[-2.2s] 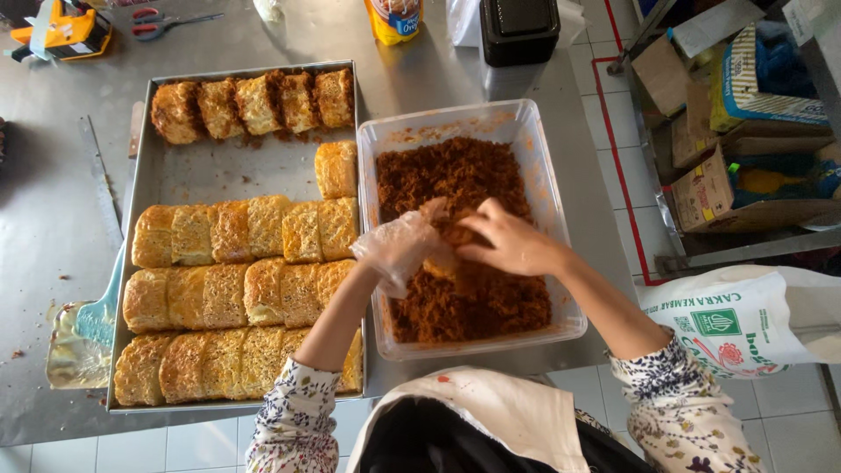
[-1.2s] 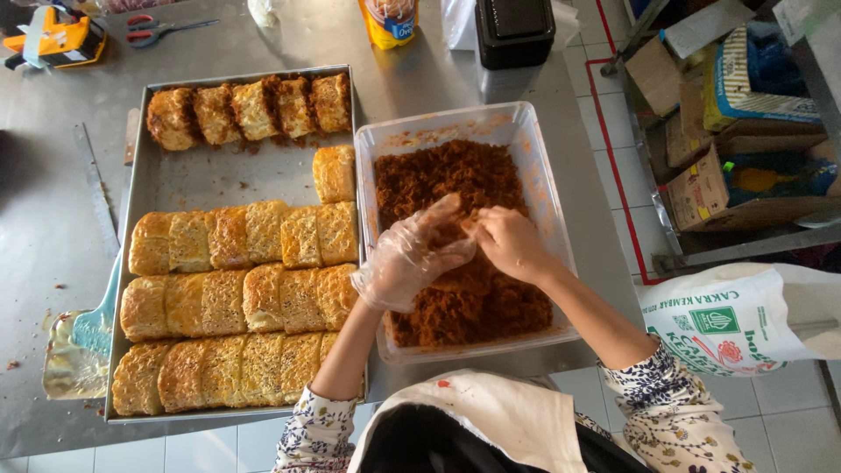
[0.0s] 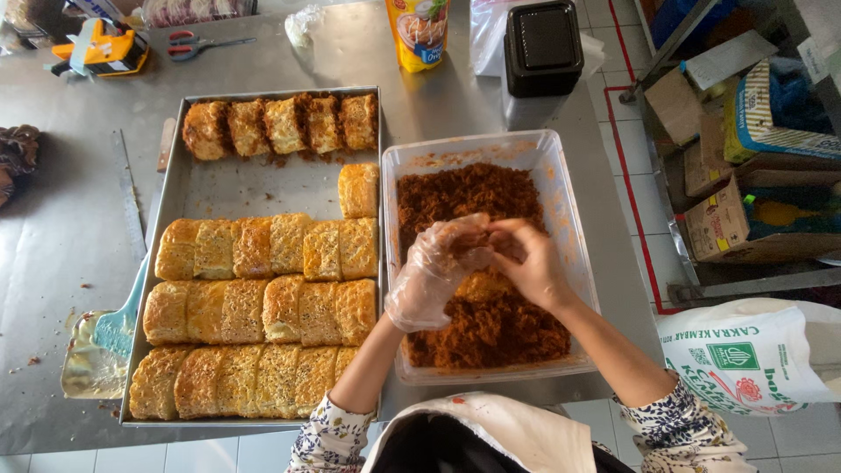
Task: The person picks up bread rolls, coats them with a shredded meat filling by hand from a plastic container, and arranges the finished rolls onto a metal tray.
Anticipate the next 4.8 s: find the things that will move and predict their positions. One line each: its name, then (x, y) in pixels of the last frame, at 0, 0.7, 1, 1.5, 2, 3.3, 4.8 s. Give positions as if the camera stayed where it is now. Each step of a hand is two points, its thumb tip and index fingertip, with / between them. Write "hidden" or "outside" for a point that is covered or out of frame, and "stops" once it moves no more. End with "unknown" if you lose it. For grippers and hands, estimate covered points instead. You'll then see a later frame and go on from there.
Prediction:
left hand: (486, 261)/(486, 230) (480, 263)/(479, 244) (460, 260)/(467, 234) (452, 246)/(459, 236) (446, 266)/(450, 243) (461, 261)/(464, 251) (499, 274)/(474, 240)
right hand: (487, 254)/(486, 238) (483, 255)/(488, 256) (491, 242)/(490, 246) (491, 250)/(494, 249) (480, 299)/(478, 278) (492, 298)/(488, 271) (494, 307)/(492, 295)

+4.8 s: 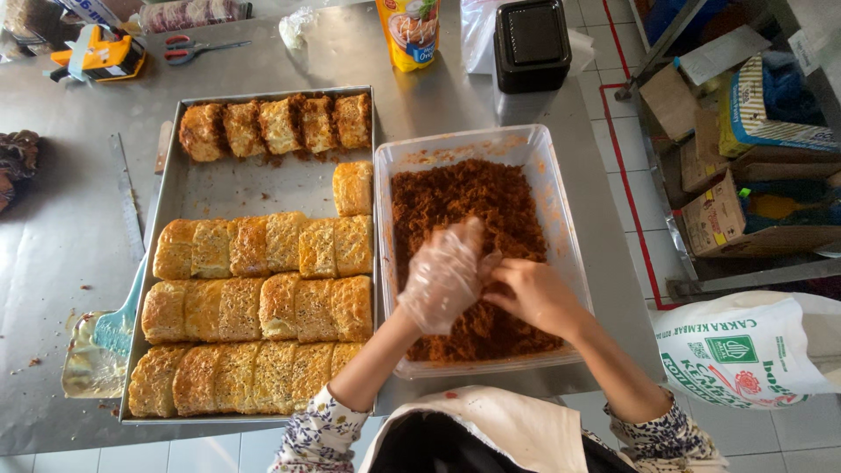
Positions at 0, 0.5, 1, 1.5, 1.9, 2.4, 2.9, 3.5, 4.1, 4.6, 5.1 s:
left hand: (495, 266)/(470, 233) (506, 275)/(484, 226) (457, 243)/(450, 255) (452, 259)/(452, 259) (487, 272)/(490, 260) (480, 255)/(482, 241) (493, 277)/(492, 268) (466, 256)/(470, 251) (428, 251)/(429, 253) (428, 247)/(439, 241) (440, 254)/(443, 238)
right hand: (489, 299)/(488, 287) (533, 282)/(534, 262) (483, 278)/(473, 257) (490, 277)/(490, 261) (483, 267)/(484, 258) (483, 248)/(493, 232) (485, 277)/(489, 265) (476, 275)/(472, 256) (478, 281)/(465, 273) (476, 256)/(463, 247) (479, 272)/(474, 258)

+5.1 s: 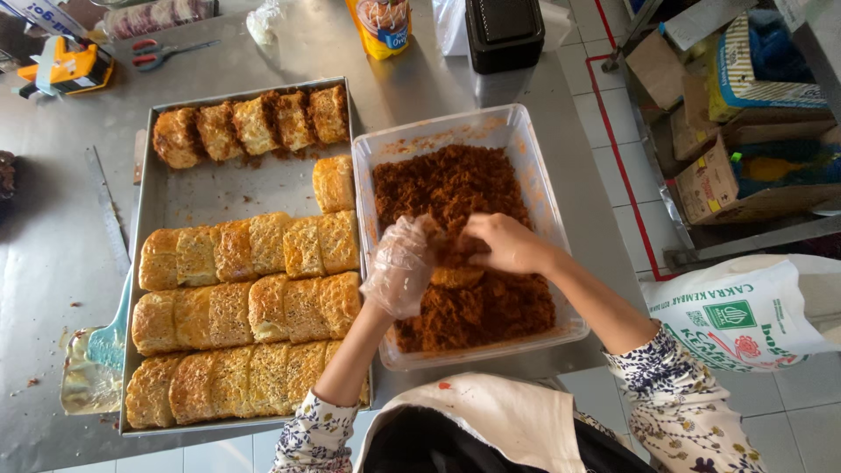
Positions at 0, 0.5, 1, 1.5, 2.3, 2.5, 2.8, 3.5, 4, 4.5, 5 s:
bread roll coated with meat floss: (455, 267) (446, 264) (454, 270) (447, 234) (448, 234) (410, 216) (416, 218) (446, 204) (434, 209) (424, 204) (435, 201)
left hand: (426, 246)/(427, 230) (477, 249)/(427, 209) (507, 280)/(481, 209) (449, 271)/(467, 205) (445, 218)/(455, 207) (387, 196)/(400, 195) (357, 214)/(386, 187) (423, 185)/(431, 177) (433, 186)/(429, 178) (418, 177)/(412, 179) (432, 192)/(420, 172)
right hand: (467, 261)/(462, 247) (484, 218)/(478, 213) (487, 219)/(483, 213) (505, 250)/(512, 202) (475, 252)/(470, 155) (472, 202)/(465, 150) (452, 254)/(459, 241) (456, 193)/(459, 157) (450, 210)/(454, 185) (451, 211)/(455, 176) (444, 180)/(451, 166)

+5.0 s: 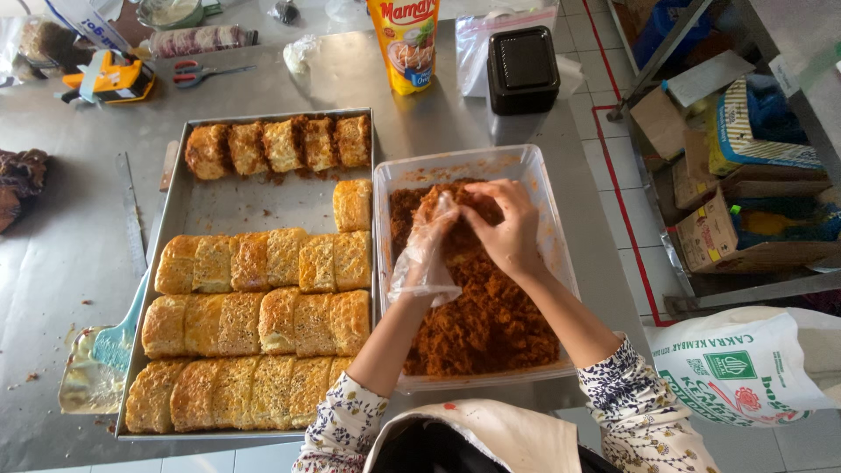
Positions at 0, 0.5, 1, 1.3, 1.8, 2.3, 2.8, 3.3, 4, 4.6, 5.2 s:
bread roll coated with meat floss: (453, 218) (450, 223) (445, 222) (450, 224) (450, 231) (449, 235) (440, 230) (448, 232) (428, 224) (445, 222) (441, 224)
left hand: (448, 213)/(436, 194) (448, 213)/(438, 195) (413, 202)/(428, 192) (363, 232)/(423, 197) (425, 207)/(443, 208) (427, 205)/(442, 194) (415, 212)/(418, 196) (440, 212)/(441, 202) (413, 215)/(416, 201) (442, 209)/(432, 186) (435, 213)/(433, 196)
right hand: (460, 203)/(467, 191) (461, 218)/(464, 212) (465, 209)/(467, 201) (485, 201)/(487, 199) (462, 213)/(467, 205) (464, 217)/(461, 210) (461, 231)/(458, 217) (457, 232)/(451, 220) (439, 246)/(426, 244) (459, 193)/(470, 183) (459, 213)/(457, 190)

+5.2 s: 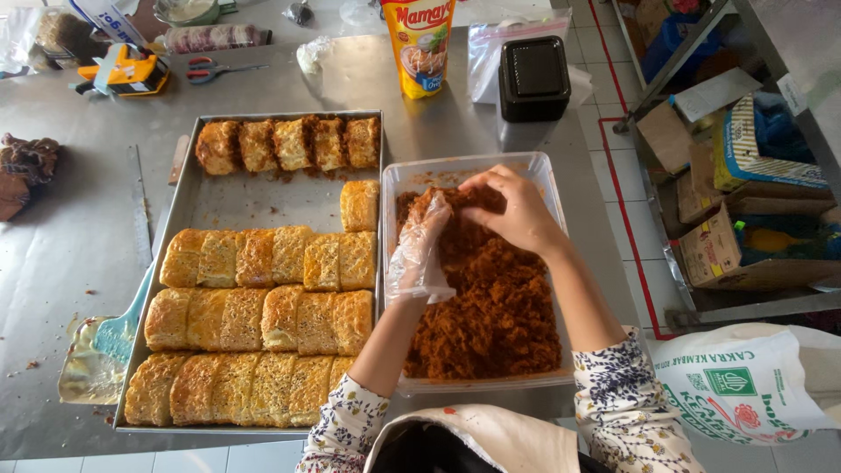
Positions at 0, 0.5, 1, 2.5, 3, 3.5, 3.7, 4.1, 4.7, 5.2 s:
bread roll coated with meat floss: (447, 226) (448, 226) (436, 227) (443, 230) (454, 233) (447, 234) (446, 233) (468, 231) (477, 225) (395, 205)
left hand: (441, 215)/(439, 199) (445, 215)/(438, 202) (405, 207)/(441, 202) (422, 209)/(453, 212) (444, 208)/(456, 208) (435, 215)/(448, 209) (436, 207)/(448, 209) (464, 227)/(468, 216) (470, 223)/(456, 190) (389, 191)/(399, 172)
right hand: (465, 216)/(464, 193) (458, 220)/(473, 194) (444, 258)/(435, 220) (452, 239)/(450, 214) (460, 238)/(455, 216) (438, 275)/(433, 249) (448, 272)/(441, 231) (463, 279)/(492, 170) (462, 265)/(504, 175) (495, 239)/(557, 138)

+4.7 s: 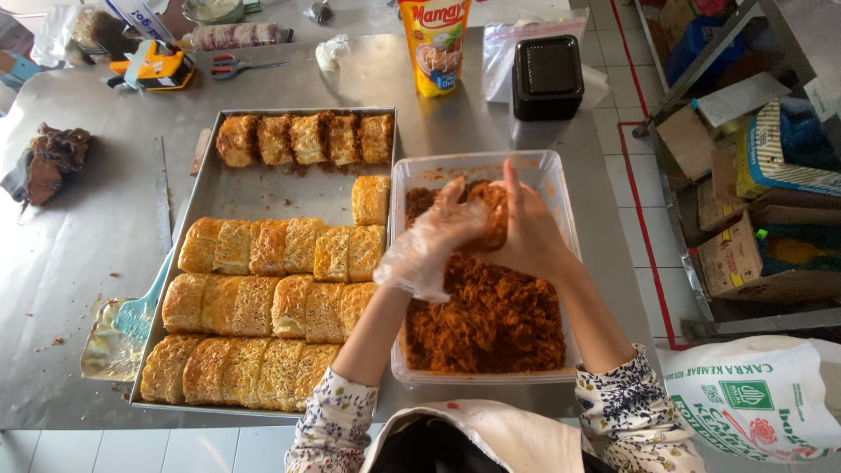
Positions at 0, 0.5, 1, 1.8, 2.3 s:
bread roll coated with meat floss: (482, 217) (402, 196) (237, 185) (226, 169) (209, 168)
left hand: (476, 216)/(464, 183) (398, 183)/(408, 165) (232, 165)/(227, 171) (243, 163)/(195, 131) (393, 209)/(398, 211)
right hand: (468, 258)/(510, 168) (500, 232)/(565, 133) (464, 237)/(497, 146) (455, 229)/(462, 162) (497, 276)/(491, 222)

